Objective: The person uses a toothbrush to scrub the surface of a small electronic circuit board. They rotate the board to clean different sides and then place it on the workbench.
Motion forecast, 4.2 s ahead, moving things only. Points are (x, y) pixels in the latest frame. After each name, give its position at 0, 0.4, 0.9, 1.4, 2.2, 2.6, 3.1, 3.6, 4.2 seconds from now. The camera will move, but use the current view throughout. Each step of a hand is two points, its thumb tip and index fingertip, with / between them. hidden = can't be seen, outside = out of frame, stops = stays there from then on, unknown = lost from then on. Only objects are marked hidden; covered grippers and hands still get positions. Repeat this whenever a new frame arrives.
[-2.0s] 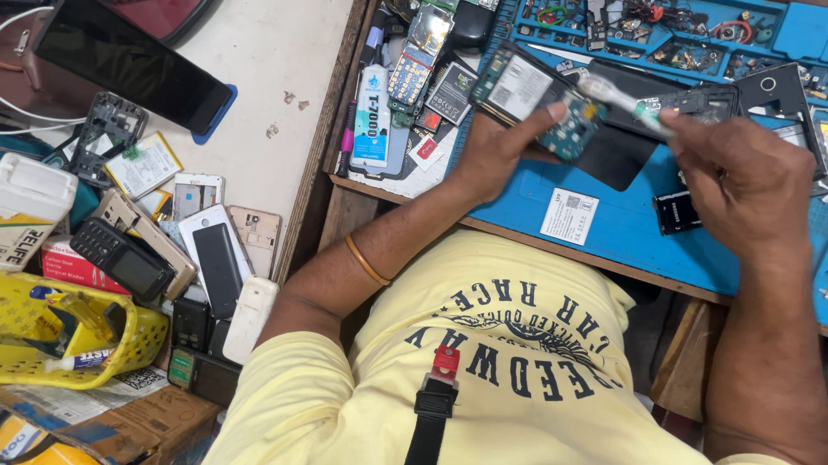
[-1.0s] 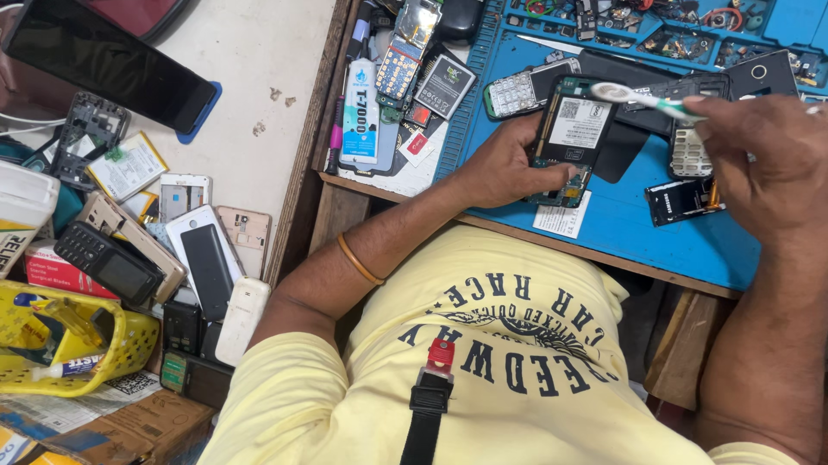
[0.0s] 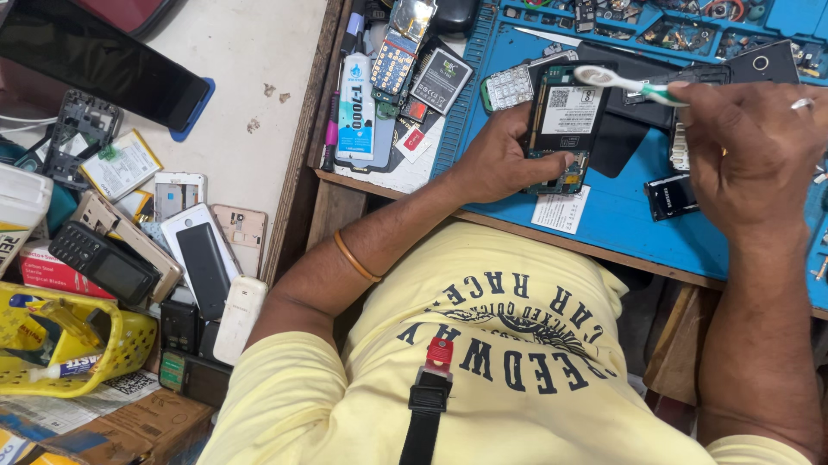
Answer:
opened smartphone with exposed green circuit board: (567, 127) (531, 74) (519, 69) (520, 71) (517, 83) (513, 81) (510, 77) (511, 79) (542, 90)
white and green toothbrush: (662, 94) (650, 108) (638, 115) (609, 128) (620, 121) (626, 114) (607, 123) (621, 130) (631, 130)
left hand: (565, 164)/(573, 135) (544, 106)/(549, 87) (536, 91)/(538, 69) (537, 91)/(541, 76) (536, 98)/(537, 79) (529, 90)/(532, 71) (524, 84)/(527, 67) (527, 89)/(530, 72) (553, 119)/(534, 53)
right hand: (700, 113)/(683, 107) (668, 130)/(661, 113) (667, 134)/(655, 122) (645, 142)/(628, 136) (667, 137)/(641, 128) (666, 136)/(637, 122) (647, 136)/(629, 127) (659, 141)/(637, 136) (671, 137)/(653, 129)

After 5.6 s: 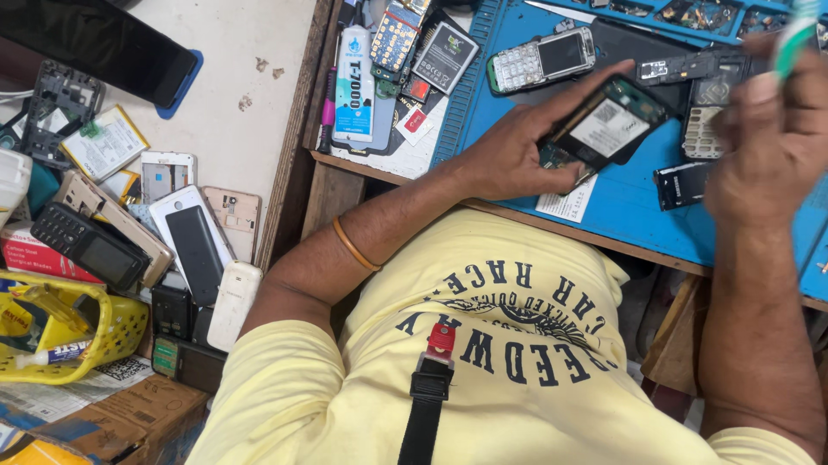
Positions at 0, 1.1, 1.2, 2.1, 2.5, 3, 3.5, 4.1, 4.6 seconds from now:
opened smartphone with exposed green circuit board: (603, 130) (603, 127) (604, 127) (580, 95) (575, 98) (587, 116) (596, 124) (591, 127) (585, 133)
white and green toothbrush: (789, 49) (697, 76) (696, 77) (649, 98) (632, 102) (651, 77) (672, 73) (671, 75) (664, 80)
left hand: (570, 173)/(603, 70) (578, 140)/(605, 99) (576, 141)/(604, 99) (564, 99)/(545, 19) (565, 95)/(547, 16) (577, 116)/(568, 35) (584, 129)/(582, 55) (581, 122)/(582, 55) (571, 114)/(584, 93)
right hand: (738, 97)/(747, 71) (665, 96)/(676, 94) (666, 102)/(679, 90) (636, 122)/(645, 104) (619, 117)/(623, 116) (649, 100)/(637, 101) (637, 108)/(660, 86) (631, 115)/(657, 94) (625, 117)/(649, 103)

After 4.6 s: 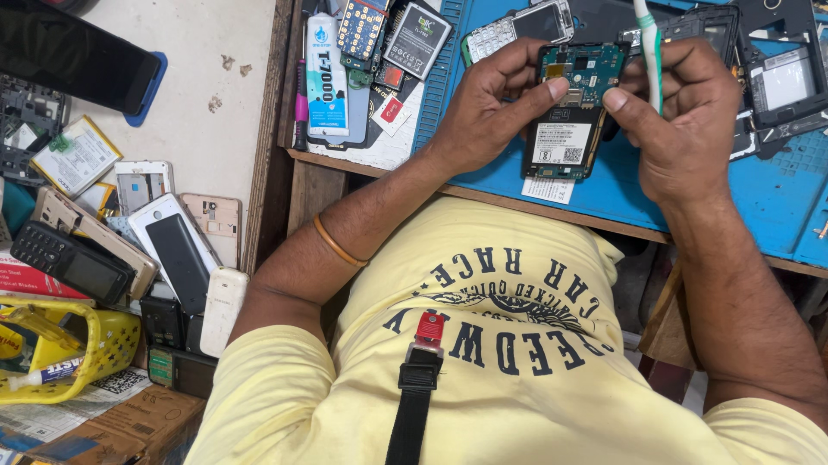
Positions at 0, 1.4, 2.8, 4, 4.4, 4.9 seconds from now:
opened smartphone with exposed green circuit board: (569, 111) (558, 123) (592, 105) (586, 103) (583, 84) (589, 98)
white and green toothbrush: (651, 49) (635, 73) (666, 35) (662, 36) (653, 43) (655, 43)
left hand: (553, 92)/(566, 67) (556, 102)/(559, 76) (562, 103)/(574, 37) (564, 106)/(570, 33) (562, 89)/(560, 15) (565, 95)/(569, 25)
right hand: (611, 92)/(637, 75) (595, 111)/(625, 79) (640, 77)/(641, 60) (636, 74)/(643, 55) (627, 80)/(632, 71) (625, 88)/(625, 85)

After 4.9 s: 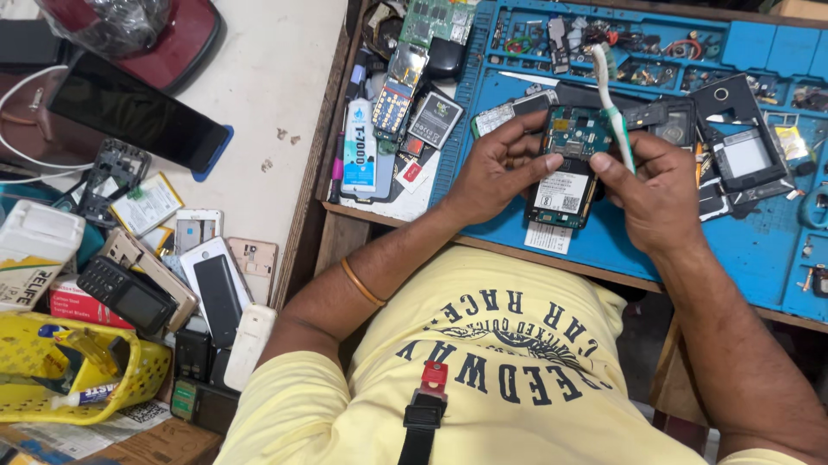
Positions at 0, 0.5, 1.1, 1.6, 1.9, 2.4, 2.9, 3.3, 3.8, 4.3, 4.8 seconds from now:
opened smartphone with exposed green circuit board: (571, 165) (587, 160) (595, 165) (595, 163) (590, 156) (596, 164) (607, 164) (599, 156) (591, 152) (576, 134) (593, 155)
white and green toothbrush: (617, 125) (637, 111) (643, 117) (644, 111) (640, 108) (648, 115) (667, 116) (658, 114) (645, 112) (675, 105) (666, 109)
left hand: (551, 163)/(551, 112) (392, 108)/outside outside unknown
right hand: (597, 157)/(599, 155) (621, 146)/(617, 146) (627, 152)/(622, 151) (628, 146)/(625, 144) (627, 144)/(620, 142) (634, 153)/(630, 149) (644, 155)/(641, 153) (635, 151)/(633, 147) (638, 146)/(627, 140) (656, 139)/(645, 128) (631, 154)/(641, 126)

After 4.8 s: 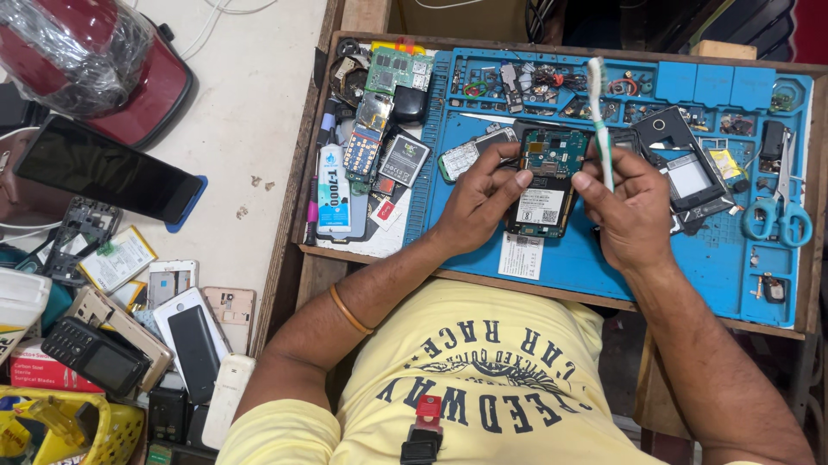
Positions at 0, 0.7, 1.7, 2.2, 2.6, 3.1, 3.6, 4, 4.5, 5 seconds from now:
opened smartphone with exposed green circuit board: (547, 182) (541, 192) (509, 166) (520, 176) (516, 176) (508, 168) (518, 171) (516, 172) (523, 177) (504, 162)
white and green toothbrush: (603, 139) (584, 146) (584, 162) (604, 153) (610, 148) (595, 152) (592, 163) (589, 163) (599, 146) (595, 153)
left hand: (523, 180)/(527, 154) (532, 182)/(539, 160) (507, 155)/(508, 130) (521, 168)/(523, 143) (518, 168)/(519, 140) (509, 160)/(510, 134) (516, 164)/(515, 131) (513, 163)/(513, 131) (519, 169)/(520, 137) (501, 153)/(502, 126)
right hand: (580, 179)/(585, 156) (566, 194)/(575, 175) (608, 180)/(607, 157) (623, 165)/(618, 160) (626, 160)/(626, 156) (616, 166)/(617, 157) (617, 177)/(614, 164) (618, 175)/(615, 166) (626, 159)/(623, 150) (615, 168)/(619, 159)

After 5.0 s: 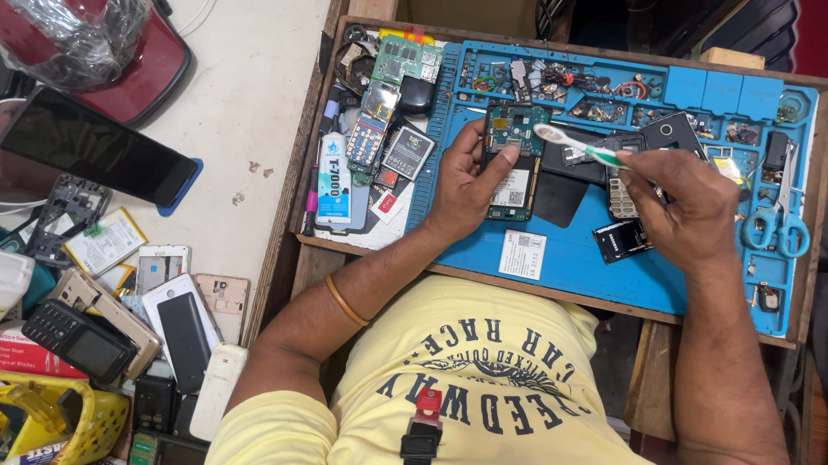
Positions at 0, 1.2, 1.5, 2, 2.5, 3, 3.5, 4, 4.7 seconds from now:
opened smartphone with exposed green circuit board: (512, 161) (528, 182) (504, 152) (504, 149) (497, 146) (497, 145) (500, 154) (515, 165) (516, 170)
white and green toothbrush: (604, 156) (583, 153) (576, 166) (585, 164) (591, 156) (588, 160) (588, 166) (640, 132) (561, 179)
left hand: (511, 152)/(512, 125) (531, 168)/(534, 136) (501, 140)/(500, 120) (499, 135)/(500, 118) (491, 132)/(489, 113) (490, 131)/(493, 112) (495, 133)/(518, 122) (512, 148)/(532, 129) (521, 171)/(516, 153)
right hand: (623, 173)/(628, 164) (609, 172)/(602, 156) (598, 187)/(595, 165) (605, 180)/(602, 161) (613, 174)/(612, 157) (607, 180)/(608, 159) (605, 182)/(608, 167) (647, 155)/(657, 137) (590, 191)/(588, 176)

